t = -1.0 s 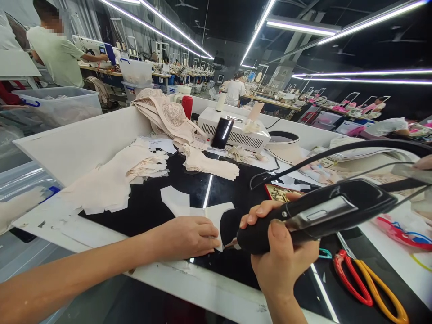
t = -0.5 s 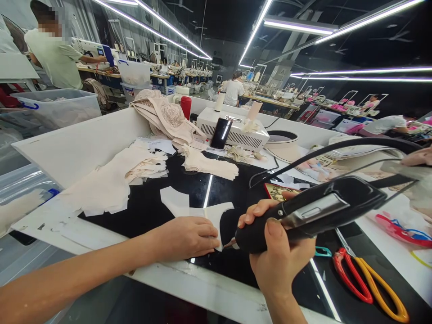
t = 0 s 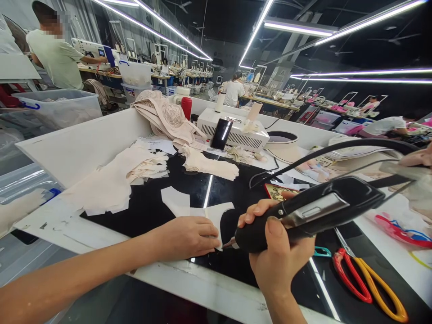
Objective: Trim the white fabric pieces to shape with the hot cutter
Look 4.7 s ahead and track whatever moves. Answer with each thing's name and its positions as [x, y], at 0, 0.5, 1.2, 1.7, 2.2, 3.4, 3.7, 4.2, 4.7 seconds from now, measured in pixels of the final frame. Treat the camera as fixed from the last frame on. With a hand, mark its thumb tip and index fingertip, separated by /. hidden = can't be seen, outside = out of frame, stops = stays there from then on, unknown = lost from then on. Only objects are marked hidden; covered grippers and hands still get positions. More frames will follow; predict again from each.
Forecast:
black hot cutter: [309, 214] [296, 211] [340, 205] [318, 200] [318, 198] [313, 198] [320, 198] [318, 201] [325, 205]
white fabric piece: [197, 213] [197, 212] [202, 234] [195, 228] [189, 225] stops
left hand: [216, 247]/[219, 248] [214, 252]/[221, 248] [203, 270]/[211, 265] [232, 244]/[229, 247] [236, 235]/[225, 246] [237, 235]/[233, 242] stops
right hand: [262, 210]/[282, 197] [254, 210]/[273, 197] [293, 201]/[307, 191] [281, 199]/[295, 196] [276, 197]/[293, 196] [273, 196]/[288, 194] [277, 196]/[294, 192] [275, 198]/[294, 194] [283, 200]/[297, 200]

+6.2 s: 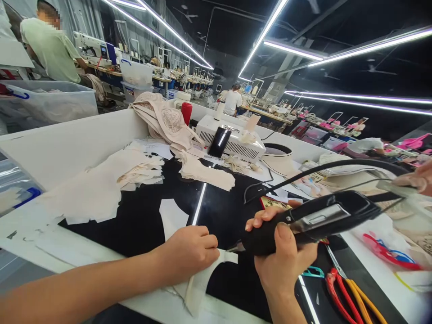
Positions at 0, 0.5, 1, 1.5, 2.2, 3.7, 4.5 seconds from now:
black hot cutter: [311, 223] [322, 226] [324, 234] [335, 238] [339, 246] [352, 257] [321, 231]
white fabric piece: [189, 252] [191, 252] [191, 252] [191, 252] [192, 255] [199, 232] [201, 230]
left hand: [211, 246]/[204, 260] [210, 245]/[204, 261] [211, 245]/[203, 261] [209, 245]/[203, 261] [192, 257]/[206, 268] [214, 317]/[225, 268] [212, 320]/[225, 269]
right hand: [274, 215]/[290, 208] [280, 219]/[300, 209] [283, 227]/[298, 213] [286, 229]/[302, 215] [288, 234]/[308, 224] [295, 244]/[312, 232] [278, 222]/[294, 212]

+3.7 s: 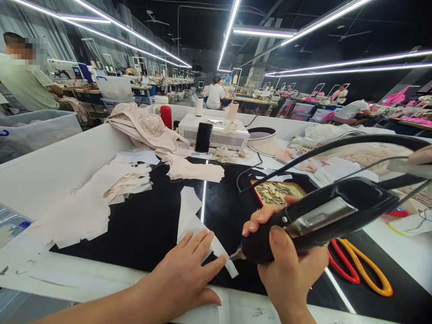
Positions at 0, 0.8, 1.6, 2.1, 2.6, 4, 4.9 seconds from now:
black hot cutter: [314, 219] [289, 201] [286, 207] [273, 199] [264, 192] [319, 227] [317, 226]
white fabric piece: [196, 229] [197, 227] [201, 229] [201, 229] [201, 228] [204, 239] [200, 235]
left hand: [221, 306]/[224, 258] [219, 309]/[225, 258] [216, 295]/[218, 259] [217, 297]/[219, 260] [217, 297]/[219, 260] [197, 247]/[196, 258] [224, 264]/[227, 265]
right hand: [266, 219]/[283, 204] [252, 202]/[268, 189] [246, 210]/[264, 195] [240, 200]/[257, 187] [234, 193]/[250, 182] [275, 223]/[290, 209] [272, 225]/[289, 209]

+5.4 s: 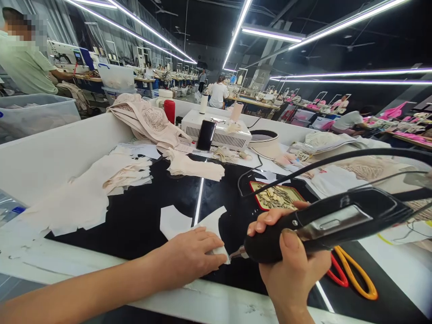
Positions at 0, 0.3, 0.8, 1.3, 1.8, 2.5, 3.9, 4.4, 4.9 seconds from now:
black hot cutter: [323, 226] [312, 215] [307, 209] [299, 204] [293, 204] [304, 217] [310, 223] stops
white fabric piece: [196, 232] [195, 232] [194, 231] [194, 230] [194, 231] [204, 253] [200, 258] stops
left hand: [219, 261]/[224, 261] [218, 261]/[224, 262] [217, 266]/[224, 261] [217, 268]/[225, 259] [216, 270]/[225, 259] [203, 260]/[205, 251] [209, 267]/[216, 259] [206, 272]/[219, 259] [206, 271]/[217, 261]
right hand: [278, 222]/[293, 208] [271, 212]/[287, 199] [267, 205]/[284, 195] [261, 202]/[279, 192] [256, 201]/[273, 196] [262, 214]/[279, 201] [261, 221]/[281, 205] stops

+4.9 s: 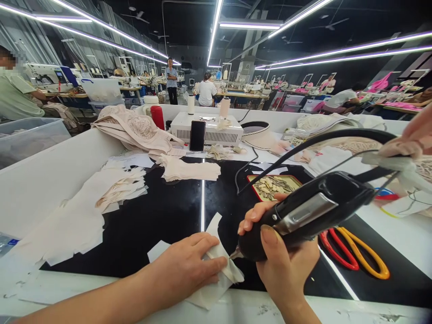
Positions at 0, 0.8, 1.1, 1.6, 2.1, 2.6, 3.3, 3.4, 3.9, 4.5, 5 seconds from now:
black hot cutter: [304, 215] [289, 202] [281, 198] [273, 201] [273, 200] [274, 198] [271, 192] [265, 190] [262, 189] [268, 191] [266, 190]
white fabric piece: [206, 265] [208, 265] [209, 266] [210, 254] [198, 262] [198, 266] stops
left hand: [214, 277]/[223, 264] [219, 280]/[225, 264] [221, 279]/[225, 264] [219, 251]/[213, 247] [211, 237]/[213, 239] [206, 240]/[213, 243] [204, 243]/[211, 245] stops
right hand: [258, 219]/[276, 200] [250, 203]/[267, 191] [244, 200]/[262, 187] [243, 203]/[257, 192] [241, 202]/[257, 189] [239, 204]/[257, 188] [236, 196]/[251, 191] [234, 194]/[248, 188] [231, 194]/[246, 184] [234, 195]/[250, 183] [235, 192]/[251, 180]

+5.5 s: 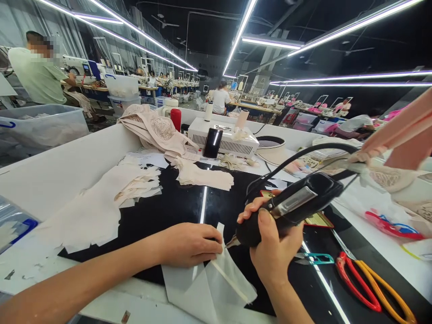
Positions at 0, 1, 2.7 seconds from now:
black hot cutter: [288, 207] [303, 209] [280, 178]
white fabric piece: [208, 277] [207, 278] [218, 276]
left hand: [217, 256]/[220, 259] [215, 253]/[219, 255] [244, 251]/[218, 244]
right hand: [257, 205]/[272, 194] [269, 207]/[285, 196] [238, 247]/[224, 239]

